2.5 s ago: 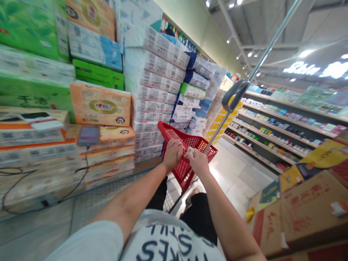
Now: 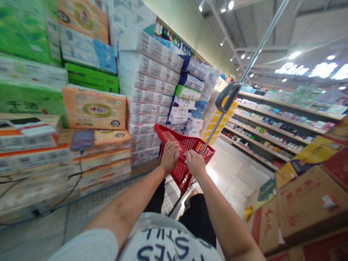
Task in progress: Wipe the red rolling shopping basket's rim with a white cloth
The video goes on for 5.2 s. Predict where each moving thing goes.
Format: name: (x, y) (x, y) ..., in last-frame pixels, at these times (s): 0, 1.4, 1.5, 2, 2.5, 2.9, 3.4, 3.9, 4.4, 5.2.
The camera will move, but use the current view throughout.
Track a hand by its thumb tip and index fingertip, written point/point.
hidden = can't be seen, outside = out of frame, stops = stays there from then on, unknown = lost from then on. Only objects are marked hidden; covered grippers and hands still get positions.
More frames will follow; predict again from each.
red rolling shopping basket: (185, 152) (186, 151) (185, 151) (185, 152) (184, 152) (185, 151) (185, 151) (187, 152) (189, 150) (194, 157)
white cloth: (187, 154) (183, 161) (183, 162) (187, 156) (188, 156) (187, 155) (187, 161) (182, 161) (179, 155) (175, 162)
right hand: (188, 154)/(186, 160) (183, 157)/(183, 155) (183, 159)/(183, 156) (187, 154)/(186, 158) (188, 156)/(185, 159) (187, 151)/(186, 158) (188, 160)/(184, 156) (183, 163)/(182, 159) (179, 151)/(179, 155) (172, 162)/(173, 152)

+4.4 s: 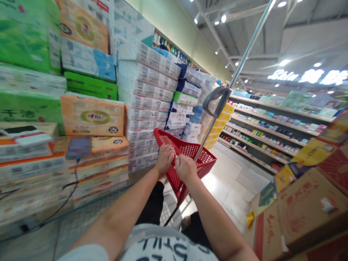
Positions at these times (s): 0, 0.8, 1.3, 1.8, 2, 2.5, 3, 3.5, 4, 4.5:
red rolling shopping basket: (188, 155) (193, 162) (195, 167) (194, 166) (195, 166) (195, 165) (195, 164) (192, 166) stops
white cloth: (177, 161) (174, 167) (170, 169) (170, 174) (175, 171) (185, 164) (184, 160) (191, 147) (192, 136) (185, 149)
left hand: (173, 153)/(176, 157) (174, 154)/(180, 155) (170, 158)/(178, 158) (173, 155)/(169, 161) (175, 158)/(173, 161) (176, 157)/(175, 160) (177, 159)/(176, 163) stops
right hand: (178, 157)/(178, 161) (171, 168)/(171, 158) (169, 166)/(172, 161) (173, 181)/(165, 174) (180, 177)/(174, 169) (184, 170)/(186, 160) (182, 164)/(188, 152) (188, 148)/(200, 137) (189, 146)/(190, 132) (185, 159)/(186, 146)

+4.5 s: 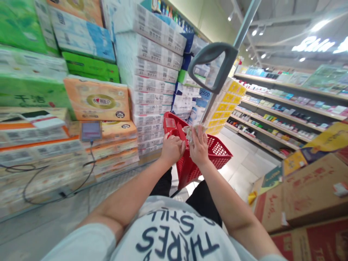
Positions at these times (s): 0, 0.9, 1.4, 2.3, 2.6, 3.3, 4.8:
white cloth: (191, 133) (193, 149) (195, 158) (193, 160) (191, 166) (193, 148) (194, 146)
left hand: (184, 142)/(183, 148) (185, 142)/(183, 145) (184, 141)/(182, 145) (185, 140)/(183, 144) (186, 140)/(184, 144) (186, 142)/(187, 143) (179, 142)/(185, 137)
right hand: (191, 142)/(193, 129) (190, 157)/(190, 147) (192, 166)/(190, 157) (189, 168)/(184, 159) (187, 172)/(182, 166) (188, 156)/(188, 145) (192, 154)/(184, 146)

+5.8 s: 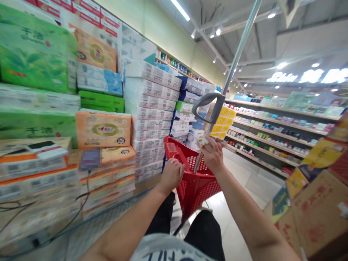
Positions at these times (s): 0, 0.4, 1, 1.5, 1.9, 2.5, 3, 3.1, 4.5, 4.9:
red rolling shopping basket: (196, 173) (200, 173) (200, 174) (202, 175) (208, 177) (212, 174) stops
white cloth: (206, 141) (214, 134) (210, 146) (208, 144) (198, 147) (187, 162) (192, 168) (192, 173) (201, 148) (200, 147)
left hand: (184, 165)/(183, 170) (193, 170)/(190, 174) (194, 171)/(191, 175) (188, 170)/(184, 177) (182, 161)/(179, 169) (182, 160)/(185, 151) (186, 162)/(188, 153) (187, 162)/(188, 158) (186, 161)/(186, 162) (186, 161)/(187, 161)
right hand: (201, 149)/(196, 147) (209, 141)/(204, 139) (205, 153)/(202, 151) (202, 155)/(198, 155) (198, 158)/(190, 151) (186, 173)/(183, 165) (190, 178)/(185, 172) (190, 181)/(186, 176) (199, 152)/(205, 143) (199, 146)/(202, 138)

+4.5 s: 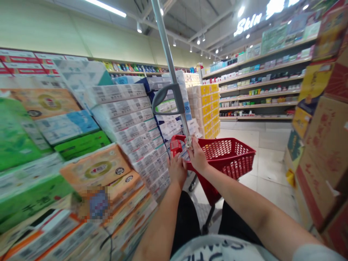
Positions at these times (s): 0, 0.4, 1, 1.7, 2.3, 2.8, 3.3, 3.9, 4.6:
red rolling shopping basket: (216, 159) (215, 160) (211, 160) (210, 162) (209, 161) (209, 161) (209, 161) (210, 163) (210, 164)
white cloth: (189, 143) (188, 142) (190, 163) (197, 177) (202, 187) (200, 189) (196, 180) (192, 173) (188, 165)
right hand: (189, 147)/(191, 135) (186, 141)/(186, 132) (198, 170)/(189, 164) (197, 188)/(188, 185) (198, 195)/(193, 194) (199, 197)/(194, 196) (195, 192)/(189, 189) (191, 186)/(185, 184) (187, 178)/(180, 177)

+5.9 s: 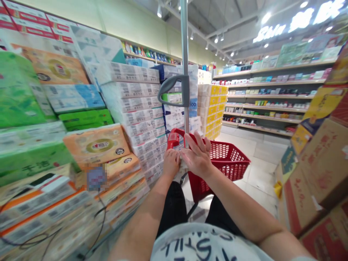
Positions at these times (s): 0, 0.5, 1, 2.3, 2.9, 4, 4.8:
red rolling shopping basket: (212, 160) (212, 161) (212, 159) (216, 155) stops
white cloth: (184, 159) (184, 158) (196, 156) (195, 158) (188, 146) (188, 141) (186, 141)
left hand: (180, 155)/(181, 155) (179, 155)/(180, 155) (175, 152)/(179, 151) (187, 149)/(186, 151) (183, 147)/(182, 140) (187, 148)/(187, 145) (186, 149)/(185, 142)
right hand: (184, 154)/(182, 153) (184, 159)/(180, 151) (198, 154)/(197, 149) (196, 155)/(192, 148) (190, 147)/(187, 146) (188, 143)/(185, 140) (188, 144)/(183, 141)

